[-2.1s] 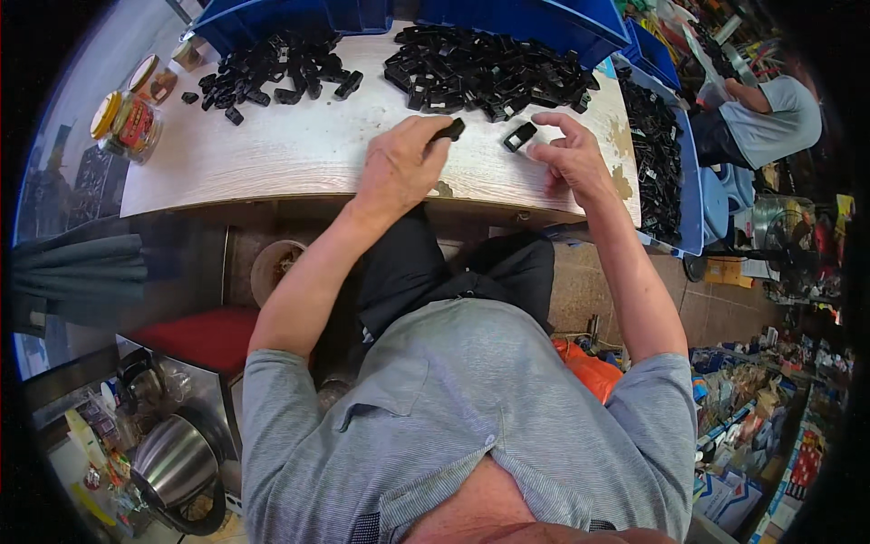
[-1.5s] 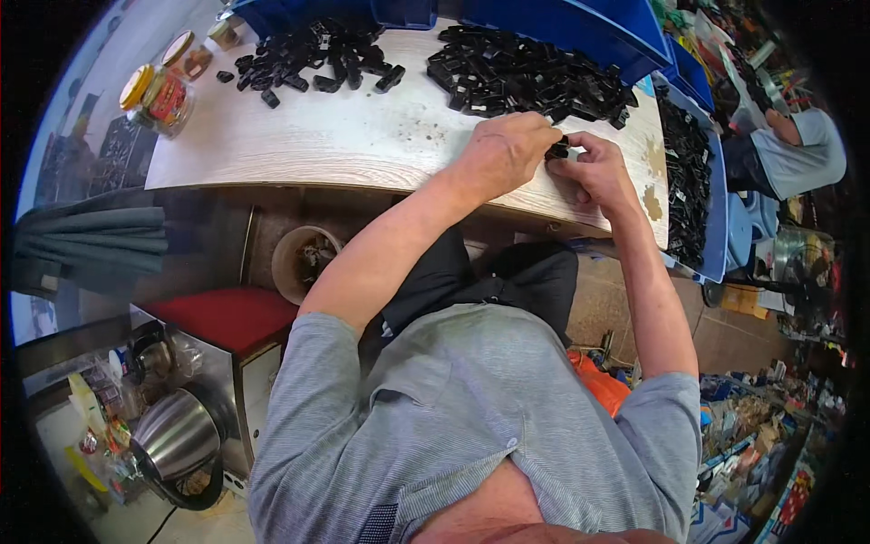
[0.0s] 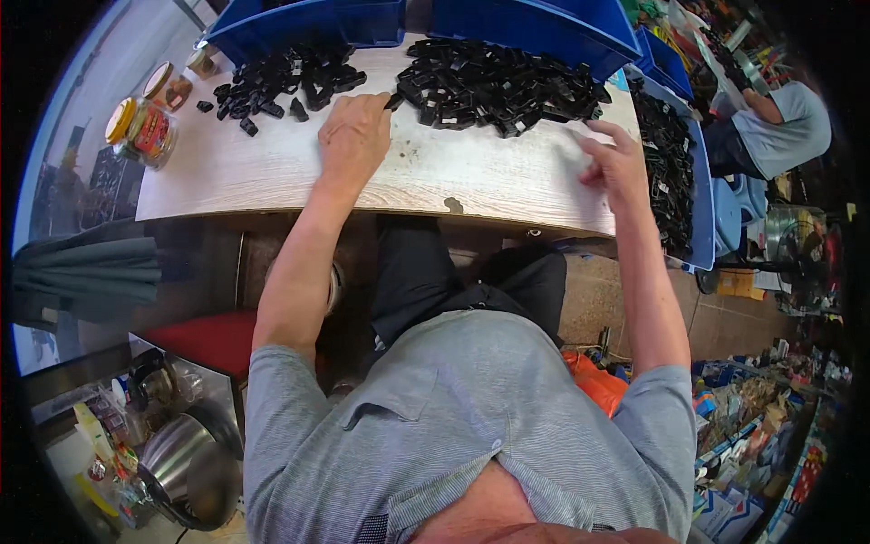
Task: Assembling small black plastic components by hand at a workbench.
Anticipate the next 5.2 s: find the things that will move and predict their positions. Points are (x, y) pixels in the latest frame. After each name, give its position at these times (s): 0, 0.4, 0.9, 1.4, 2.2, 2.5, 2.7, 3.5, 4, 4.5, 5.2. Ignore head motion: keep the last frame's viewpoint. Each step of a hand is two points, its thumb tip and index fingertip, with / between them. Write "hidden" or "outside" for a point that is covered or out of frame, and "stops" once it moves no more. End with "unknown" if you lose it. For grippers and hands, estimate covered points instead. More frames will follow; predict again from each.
black plastic insert: (391, 102) (403, 109) (403, 113) (511, 141) (542, 158) (535, 158) (533, 163) (629, 130) hidden hidden hidden
black plastic housing: hidden hidden (530, 138) (529, 153) (544, 160) (538, 161) (535, 165) (629, 130) hidden hidden hidden
black plastic housing: hidden hidden hidden hidden hidden hidden hidden hidden (592, 116) (591, 116) (599, 139)
left hand: (389, 111)/(387, 97) (396, 118)/(396, 101) (400, 122)/(398, 106) (496, 149)/(507, 133) (515, 169)/(539, 151) (506, 172)/(532, 151) (503, 179)/(527, 156) (311, 106)/(297, 99) (310, 96)/(298, 90) (314, 95)/(300, 88) (321, 95)/(314, 82)
right hand: (583, 139)/(589, 125) (528, 139)/(529, 113) (534, 149)/(540, 140) (528, 166)/(531, 153) (527, 168)/(531, 157) (524, 168)/(525, 155) (522, 170)/(523, 156) (629, 135)/(631, 140) (604, 123)/(607, 130) (595, 116)/(600, 126) (599, 143)/(600, 148)

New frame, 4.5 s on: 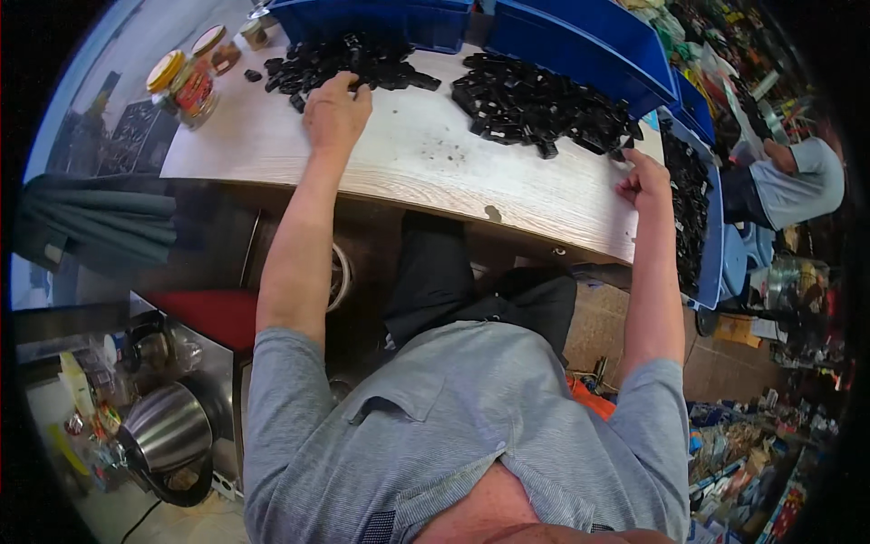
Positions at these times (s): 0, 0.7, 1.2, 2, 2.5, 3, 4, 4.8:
black plastic insert: hidden hidden (359, 100) (393, 98) (534, 156) (530, 162) (522, 171) (513, 165)
black plastic housing: (621, 148) (627, 171) (628, 172) (601, 167) hidden hidden (522, 174) (513, 170)
left hand: (364, 86)/(350, 77) (372, 87)/(367, 74) (352, 102)/(351, 87) (389, 109)/(386, 95) (540, 155)/(541, 143) (536, 181)/(540, 169) (502, 183)/(516, 165) (498, 170)/(511, 157)
right hand: (624, 149)/(628, 159) (626, 175)/(626, 180) (627, 177)/(628, 183) (599, 175)/(596, 176) (559, 168)/(558, 171) (548, 172)/(548, 162) (513, 188)/(513, 169) (507, 181)/(509, 165)

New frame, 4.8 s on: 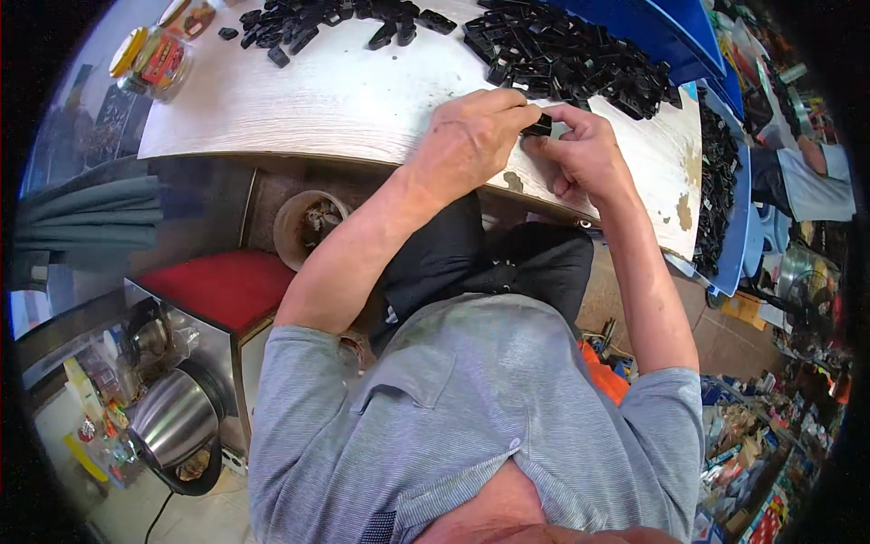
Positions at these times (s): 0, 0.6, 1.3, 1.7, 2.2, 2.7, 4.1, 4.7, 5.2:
black plastic insert: (537, 122) (536, 130) (560, 125) hidden hidden hidden hidden hidden hidden
black plastic housing: (537, 129) (536, 133) (559, 127) hidden hidden hidden hidden hidden hidden
black plastic insert: (382, 35) (382, 35) hidden hidden (446, 63) (455, 71) (608, 153) (604, 153) hidden
black plastic housing: hidden hidden (622, 105) (622, 105) (630, 108) (627, 106) (610, 156) (606, 157) hidden
left hand: (519, 128)/(536, 114) (514, 128)/(538, 118) (380, 33)/(377, 15) (416, 70)/(409, 61) (433, 67)/(420, 59) (446, 84)/(450, 65) (587, 152)/(603, 143) (574, 157)/(595, 146) (413, 33)/(410, 18)
right hand: (529, 141)/(531, 121) (526, 143)/(530, 124) (560, 141)/(566, 132) (689, 141)/(692, 135) (615, 108)/(624, 94) (619, 110)/(627, 100) (589, 162)/(594, 149) (589, 162)/(594, 150) (690, 148)/(687, 147)

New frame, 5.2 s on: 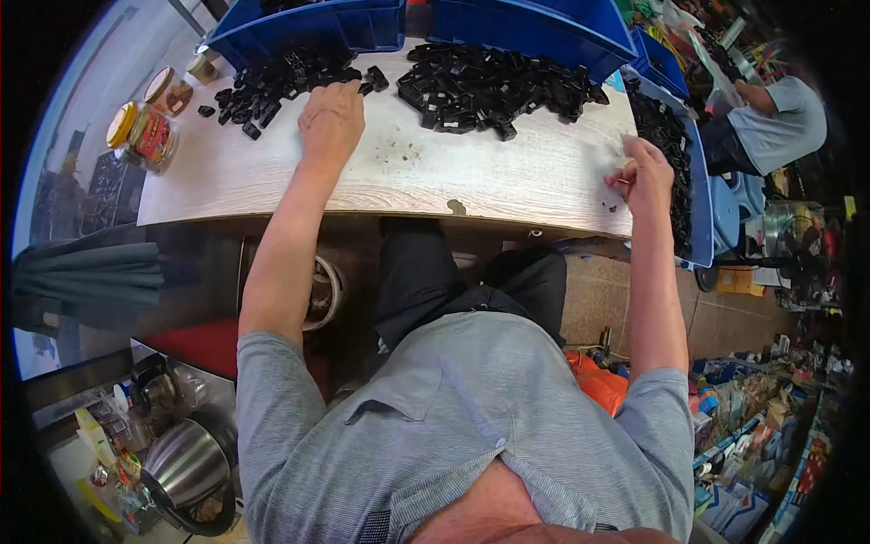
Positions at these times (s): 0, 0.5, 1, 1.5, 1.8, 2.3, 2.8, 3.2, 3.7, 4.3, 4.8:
black plastic insert: (363, 88) (377, 96) (439, 126) (466, 141) (466, 140) (496, 145) (500, 153) (501, 152) (606, 123) hidden hidden
black plastic housing: (504, 131) (505, 133) (498, 147) (486, 147) (485, 148) (497, 151) (500, 156) (502, 154) (606, 124) hidden hidden
black plastic insert: (377, 79) (377, 79) (377, 79) (377, 79) (377, 79) (377, 79) (377, 79) (377, 79) (379, 82) (375, 98) (378, 98)
left hand: (361, 96)/(357, 83) (379, 100)/(371, 91) (433, 136)/(430, 117) (465, 152)/(462, 133) (460, 150)/(463, 130) (480, 150)/(495, 137) (472, 166)/(497, 144) (471, 172)/(491, 153) (394, 86)/(383, 74) (373, 103)/(371, 98) (381, 103)/(374, 92)
right hand: (625, 138)/(624, 139) (506, 130)/(514, 137) (507, 148)/(513, 148) (497, 155)/(499, 146) (498, 150)/(501, 142) (496, 162)/(497, 149) (497, 168)/(495, 151) (493, 169)/(496, 155) (605, 134)/(608, 134) (497, 134)/(509, 128) (484, 128)/(495, 123)

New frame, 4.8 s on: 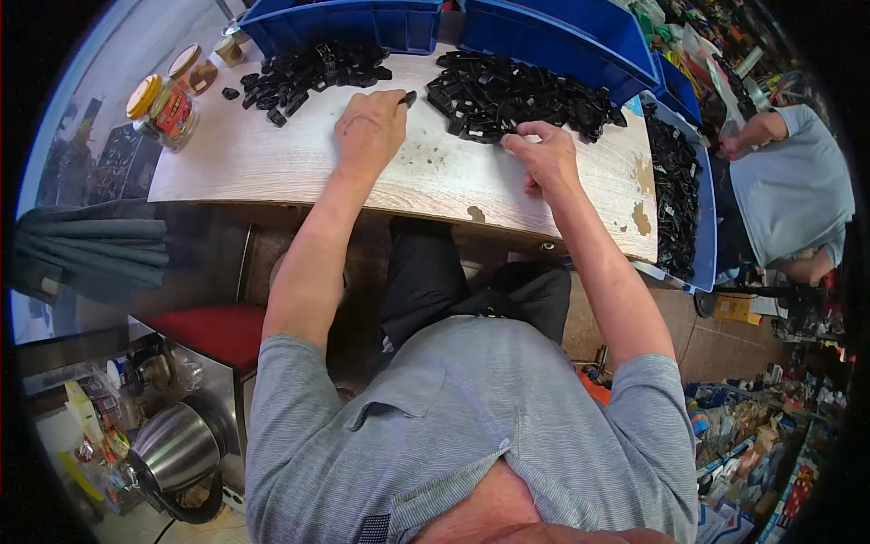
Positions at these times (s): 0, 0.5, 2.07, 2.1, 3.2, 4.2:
black plastic insert: (408, 99) (415, 106) (531, 174) (531, 174) hidden hidden
black plastic housing: hidden (513, 131) (530, 177) (531, 177) hidden hidden
left hand: (407, 104)/(400, 93) (411, 112)/(404, 103) (502, 186)/(525, 173) (501, 186)/(524, 173) (518, 133)/(496, 81) (386, 375)/(388, 371)
right hand: (506, 139)/(516, 136) (509, 139)/(519, 131) (523, 188)/(523, 171) (521, 188)/(522, 171) (673, 171)/(673, 172) (662, 178)/(669, 180)

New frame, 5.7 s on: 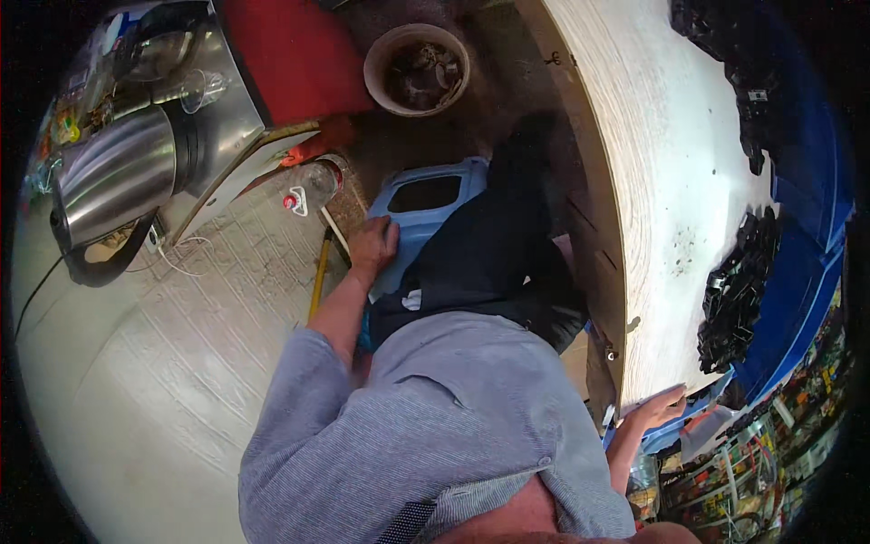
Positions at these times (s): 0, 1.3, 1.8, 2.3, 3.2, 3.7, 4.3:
left hand: (394, 226)/(386, 219) (451, 162)/(447, 158) (461, 153)/(453, 149) (470, 158)/(465, 152) (483, 150)/(472, 137) (462, 134)/(455, 125) (467, 135)/(458, 135)
right hand: (684, 385)/(682, 394) (681, 410)/(672, 417) (682, 415)/(663, 423) unknown

